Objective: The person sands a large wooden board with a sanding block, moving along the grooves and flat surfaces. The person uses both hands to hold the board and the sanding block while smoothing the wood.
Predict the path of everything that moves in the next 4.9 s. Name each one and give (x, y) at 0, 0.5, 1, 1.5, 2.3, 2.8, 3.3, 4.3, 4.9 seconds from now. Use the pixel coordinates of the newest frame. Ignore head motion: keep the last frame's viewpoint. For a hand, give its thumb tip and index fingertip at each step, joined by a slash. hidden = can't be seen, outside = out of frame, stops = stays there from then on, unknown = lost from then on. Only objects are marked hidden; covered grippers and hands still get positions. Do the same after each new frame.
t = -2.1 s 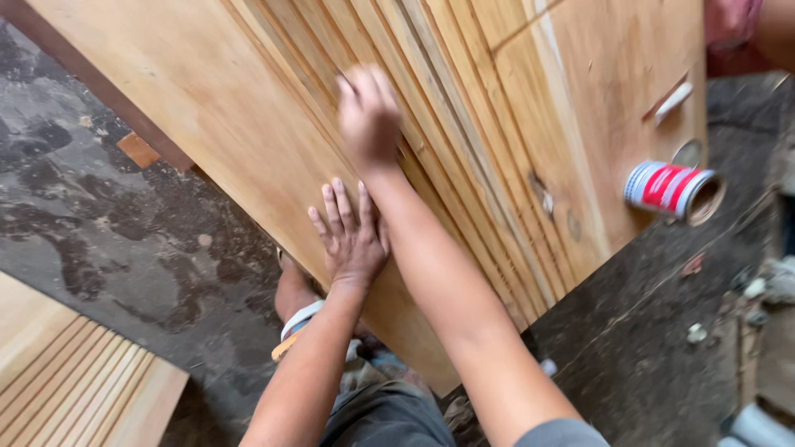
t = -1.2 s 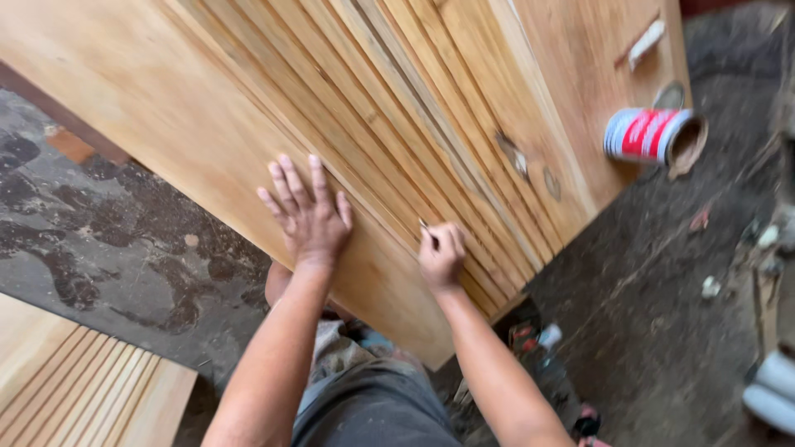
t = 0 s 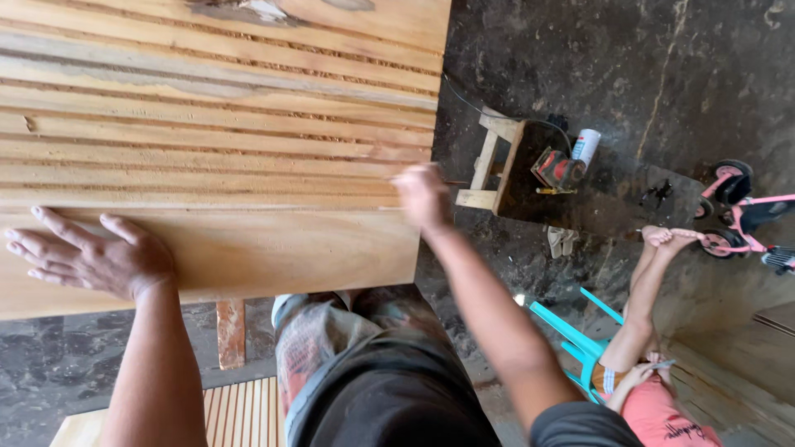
folded brown sandpaper: (400, 181) (543, 292) (319, 306) (189, 370) outside outside outside outside outside
left hand: (95, 213)/(32, 209) (104, 229)/(24, 223) (276, 348)/(262, 319) (185, 372)/(189, 362) outside outside outside outside outside
right hand: (402, 178)/(402, 179) (544, 289)/(546, 297) (326, 313)/(315, 295) (204, 395)/(177, 383) outside outside outside outside outside

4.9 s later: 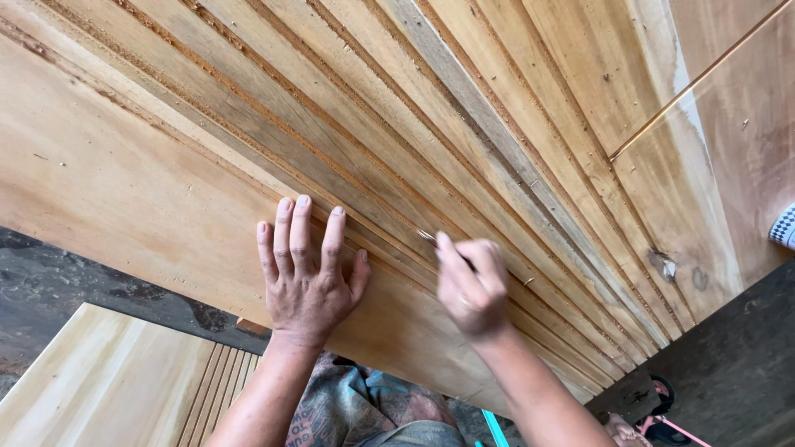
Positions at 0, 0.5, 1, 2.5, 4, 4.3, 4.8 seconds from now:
folded brown sandpaper: (431, 240) (426, 238) (487, 279) (303, 137) (239, 85) (365, 201) (361, 200)
left hand: (360, 248)/(336, 206) (361, 248)/(336, 206) (362, 248)/(341, 207) (353, 252)/(332, 211) (195, 135)/(87, 59) stops
right hand: (444, 244)/(437, 232) (440, 249)/(432, 233) (497, 281)/(494, 274) (353, 195)/(330, 162) (297, 115)/(270, 85) (386, 205)/(368, 186) (376, 203)/(362, 190)

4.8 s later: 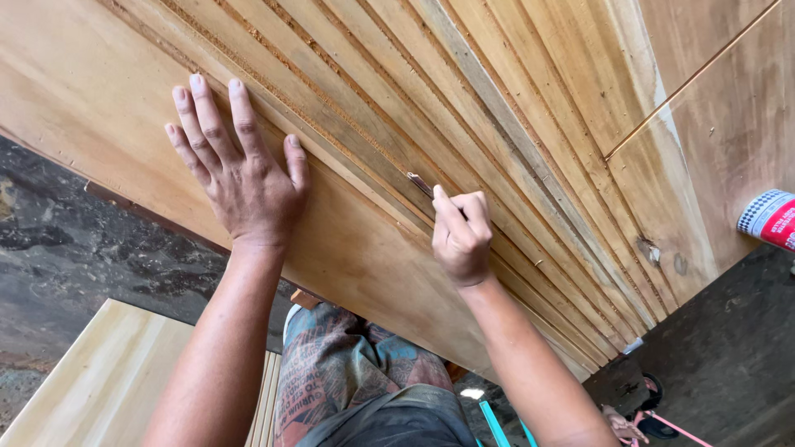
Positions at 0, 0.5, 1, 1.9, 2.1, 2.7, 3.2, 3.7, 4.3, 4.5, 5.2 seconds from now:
folded brown sandpaper: (422, 186) (451, 202) (436, 188) outside (263, 39) (275, 49) (276, 42) (310, 86) (339, 109) (387, 136) outside
left hand: (291, 141)/(231, 85) (291, 138)/(231, 90) (292, 134)/(231, 77) (286, 152)/(231, 95) (150, 49)/outside outside outside outside outside outside outside
right hand: (432, 189)/(425, 178) (466, 201)/(461, 192) (454, 188)/(444, 179) (229, 4)/outside (302, 58)/(273, 27) (308, 74)/(288, 46) (311, 58)/(294, 28) (340, 101)/(324, 72) (373, 140)/(358, 114) (407, 142)/(398, 121) (257, 16)/outside

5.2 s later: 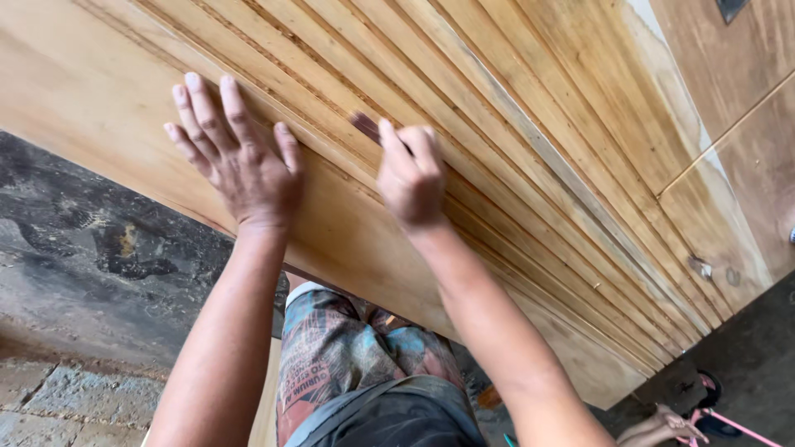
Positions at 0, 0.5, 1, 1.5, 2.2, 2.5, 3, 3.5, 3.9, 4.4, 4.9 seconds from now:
folded brown sandpaper: (368, 128) (315, 99) (320, 96) (315, 97) (280, 56) (352, 113) (265, 42) (249, 34) outside outside outside
left hand: (279, 125)/(221, 80) (281, 124)/(223, 76) (158, 43)/outside (145, 18)/outside (142, 16)/outside (157, 20)/outside (157, 9)/outside (155, 15)/outside (145, 11)/outside (145, 19)/outside (150, 36)/outside
right hand: (398, 145)/(390, 128) (348, 122)/(329, 101) (346, 101)/(326, 79) (332, 93)/(313, 73) (309, 83)/(290, 59) (373, 122)/(358, 101) (296, 49)/(273, 27) (287, 51)/(262, 17) outside outside outside

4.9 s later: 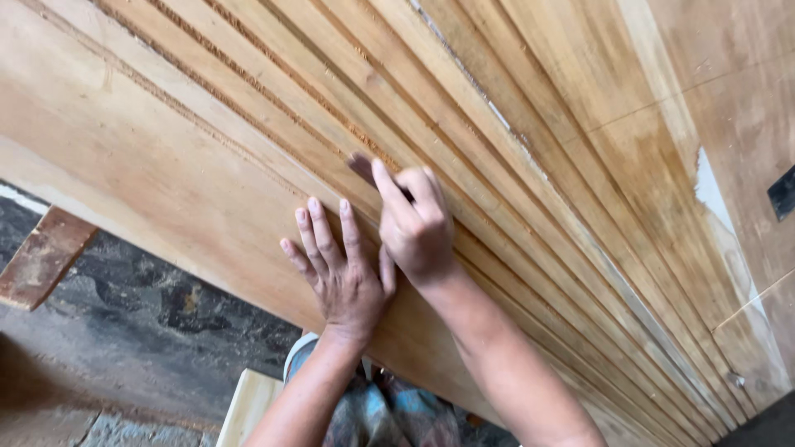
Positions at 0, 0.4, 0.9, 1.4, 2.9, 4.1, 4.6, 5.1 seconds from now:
folded brown sandpaper: (364, 169) (410, 208) (395, 196) (375, 189) (207, 32) outside outside outside
left hand: (385, 247)/(342, 208) (255, 165)/(167, 114) (262, 159)/(177, 108) (261, 161)/(178, 110) (257, 158)/(176, 105) (69, 17)/outside (72, 28)/outside (43, 35)/outside
right hand: (401, 204)/(388, 174) (437, 223)/(419, 197) (420, 204)/(402, 181) (397, 196)/(379, 172) (256, 76)/(227, 26) outside outside outside

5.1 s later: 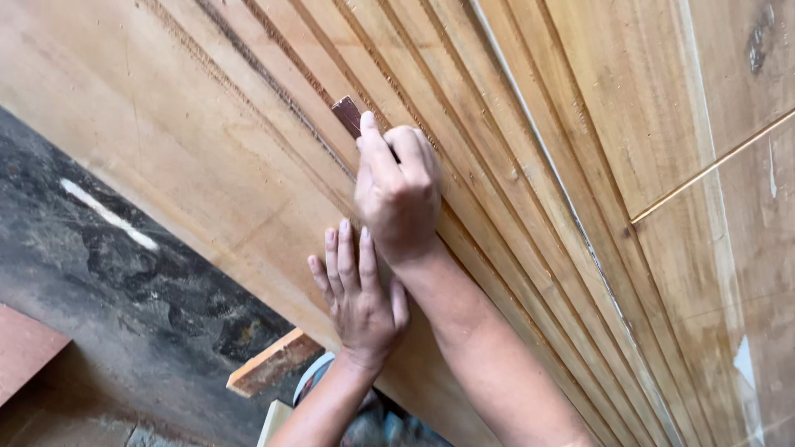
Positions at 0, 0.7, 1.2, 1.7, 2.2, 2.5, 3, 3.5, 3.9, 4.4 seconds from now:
folded brown sandpaper: (350, 118) (363, 167) (340, 130) (338, 119) (322, 110) (245, 1) outside (306, 87) (434, 252) (425, 229)
left hand: (391, 281)/(360, 238) (282, 180)/(220, 129) (278, 179)/(220, 130) (279, 176)/(223, 125) (282, 179)/(228, 129) (281, 178)/(228, 129) (281, 186)/(225, 136) (283, 181)/(226, 130) (278, 179)/(215, 124) (286, 198)/(227, 147)
right hand: (377, 164)/(373, 138) (382, 189)/(378, 173) (363, 149)/(355, 122) (359, 133)/(347, 98) (342, 131)/(332, 94) (279, 40)/outside (257, 16)/outside (323, 109)/(320, 71) (446, 265)/(448, 244) (441, 253)/(441, 221)

